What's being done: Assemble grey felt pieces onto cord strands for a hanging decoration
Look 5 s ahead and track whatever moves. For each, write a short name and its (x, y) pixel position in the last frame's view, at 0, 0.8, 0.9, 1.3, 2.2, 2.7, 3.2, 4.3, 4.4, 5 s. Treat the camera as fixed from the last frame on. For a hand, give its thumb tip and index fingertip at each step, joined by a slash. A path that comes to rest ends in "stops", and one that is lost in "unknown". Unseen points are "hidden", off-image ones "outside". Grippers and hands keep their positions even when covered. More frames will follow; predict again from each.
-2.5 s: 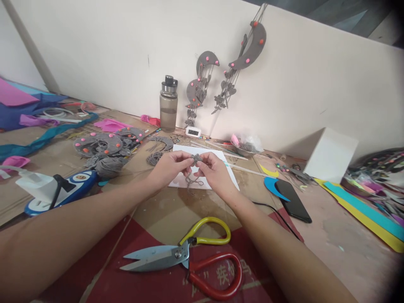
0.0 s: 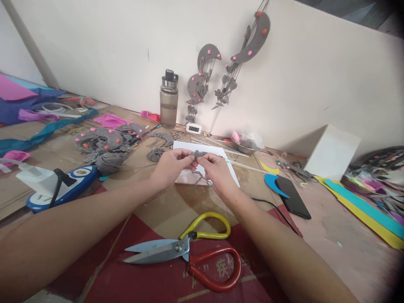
small grey felt star: (198, 155) (198, 156) (198, 155) (195, 157) (197, 156) (197, 156) (194, 157) (176, 141) (177, 140) (180, 148)
grey cord strand: (200, 177) (200, 178) (200, 178) (198, 178) (199, 178) (200, 177) (198, 178) (193, 172) stops
left hand: (197, 157)/(196, 159) (198, 160)/(197, 162) (198, 160)/(198, 162) (194, 161)/(193, 163) (198, 160)/(197, 162) (197, 158)/(195, 160) (195, 161)/(193, 162) (179, 142)/(177, 144) (179, 141)/(177, 143) (183, 150)/(180, 153)
right hand: (198, 158)/(200, 165) (198, 158)/(200, 166) (198, 159)/(200, 166) (196, 162)/(197, 168) (198, 159)/(201, 158) (197, 160)/(199, 157) (195, 161)/(197, 159) (222, 150)/(219, 150) (229, 149)/(225, 150) (244, 153)/(239, 154)

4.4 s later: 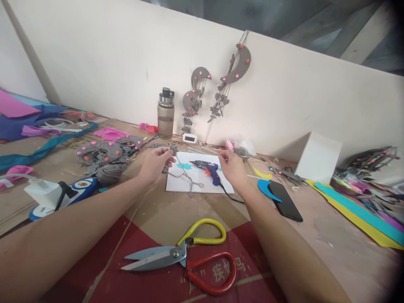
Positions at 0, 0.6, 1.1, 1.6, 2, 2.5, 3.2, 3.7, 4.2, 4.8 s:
scissors with red and yellow handles: (179, 253) (179, 253) (179, 253) (179, 254) (198, 217) (204, 180) (204, 183) (203, 183) (203, 185) (194, 211)
small grey felt star: (174, 151) (177, 157) (178, 156) (179, 154) (179, 154) (178, 153) (180, 155) (181, 155) (182, 156) (175, 150)
grey cord strand: (189, 179) (188, 180) (182, 174) (189, 180) (189, 179) (186, 178) (186, 179) (186, 179) (187, 179) (185, 183)
left hand: (176, 151)/(174, 153) (180, 159)/(177, 162) (179, 157)/(177, 160) (177, 154)/(178, 157) (177, 152)/(176, 156) (176, 149)/(175, 154) (179, 152)/(179, 157) (180, 153)/(181, 159) (180, 154)/(180, 159) (174, 150)/(172, 153)
right hand: (222, 157)/(219, 158) (236, 161)/(233, 161) (190, 183)/(188, 187) (204, 267)/(183, 247) (213, 233)/(194, 209) (204, 193)/(211, 197) (205, 195)/(211, 199) (204, 195)/(209, 199) (205, 197)/(208, 201) (207, 222)/(191, 205)

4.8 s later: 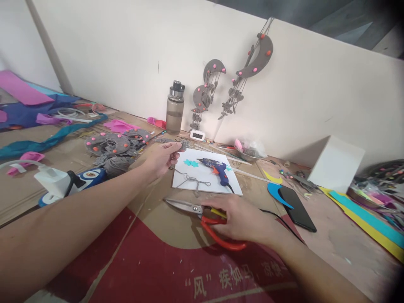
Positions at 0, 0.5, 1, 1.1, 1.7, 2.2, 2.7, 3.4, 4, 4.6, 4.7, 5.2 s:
blue hot glue gun: (217, 167) (216, 166) (217, 163) (219, 160) (215, 158) (210, 161) stops
small grey felt star: (184, 146) (187, 150) (187, 153) stops
left hand: (184, 146)/(180, 149) (186, 150)/(182, 153) (187, 154)/(184, 157) stops
right hand: (215, 225)/(198, 205) (225, 174)/(226, 177) (218, 172)/(221, 173) (220, 171)/(221, 169) (211, 170)/(209, 167) (208, 174)/(207, 173) stops

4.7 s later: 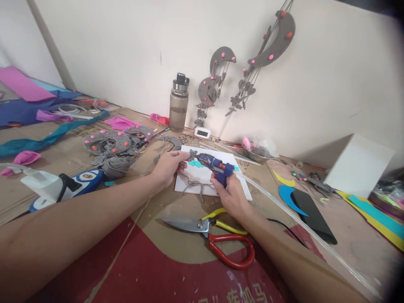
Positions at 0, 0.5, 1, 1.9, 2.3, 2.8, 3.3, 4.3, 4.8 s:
blue hot glue gun: (217, 165) (217, 165) (218, 166) (218, 166) (227, 164) (223, 168) (229, 174) stops
small grey felt star: (193, 154) (193, 154) (193, 155) (192, 154) (188, 154) (190, 155) (189, 156) (195, 163) (193, 174)
grey cord strand: (196, 184) (196, 184) (196, 184) (196, 184) (196, 184) (196, 184) (196, 184) (196, 185) (208, 177)
left hand: (192, 155)/(188, 158) (193, 154)/(189, 158) (193, 155)/(188, 159) (192, 154)/(186, 158) (189, 154)/(184, 154) (191, 155)/(185, 155) (189, 155)/(184, 156) (195, 163)/(193, 162) (200, 161)/(201, 163)
right hand: (213, 178)/(212, 175) (213, 178)/(211, 175) (214, 178)/(212, 175) (215, 177)/(213, 175) (226, 170)/(228, 174) (226, 171)/(233, 171) (232, 243)/(214, 220) (205, 184)/(201, 185) (216, 173)/(212, 171)

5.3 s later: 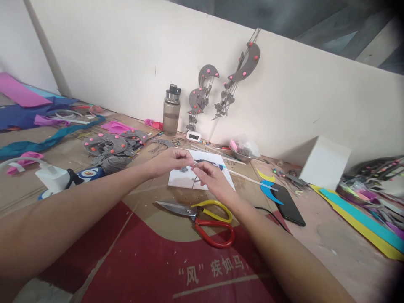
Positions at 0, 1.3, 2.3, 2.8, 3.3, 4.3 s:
grey cord strand: (194, 174) (198, 180) (195, 158) (208, 157) (221, 185) (200, 201)
right hand: (196, 168)/(193, 171) (208, 168)/(207, 180) (219, 170)/(208, 164) (233, 163)/(223, 176) unknown

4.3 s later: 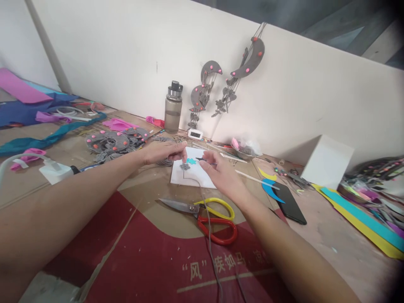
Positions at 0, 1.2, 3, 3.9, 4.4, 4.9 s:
grey cord strand: (203, 198) (208, 188) (194, 212) (193, 231) stops
left hand: (187, 143)/(184, 161) (197, 135)/(206, 141) (185, 157)/(184, 155) (189, 154)/(186, 165) (186, 153)/(186, 153) (186, 168)/(187, 165)
right hand: (201, 161)/(203, 156) (205, 158)/(202, 169) (191, 176)/(191, 182) (184, 196)/(178, 192) (172, 212)/(171, 206) (189, 192)/(183, 186)

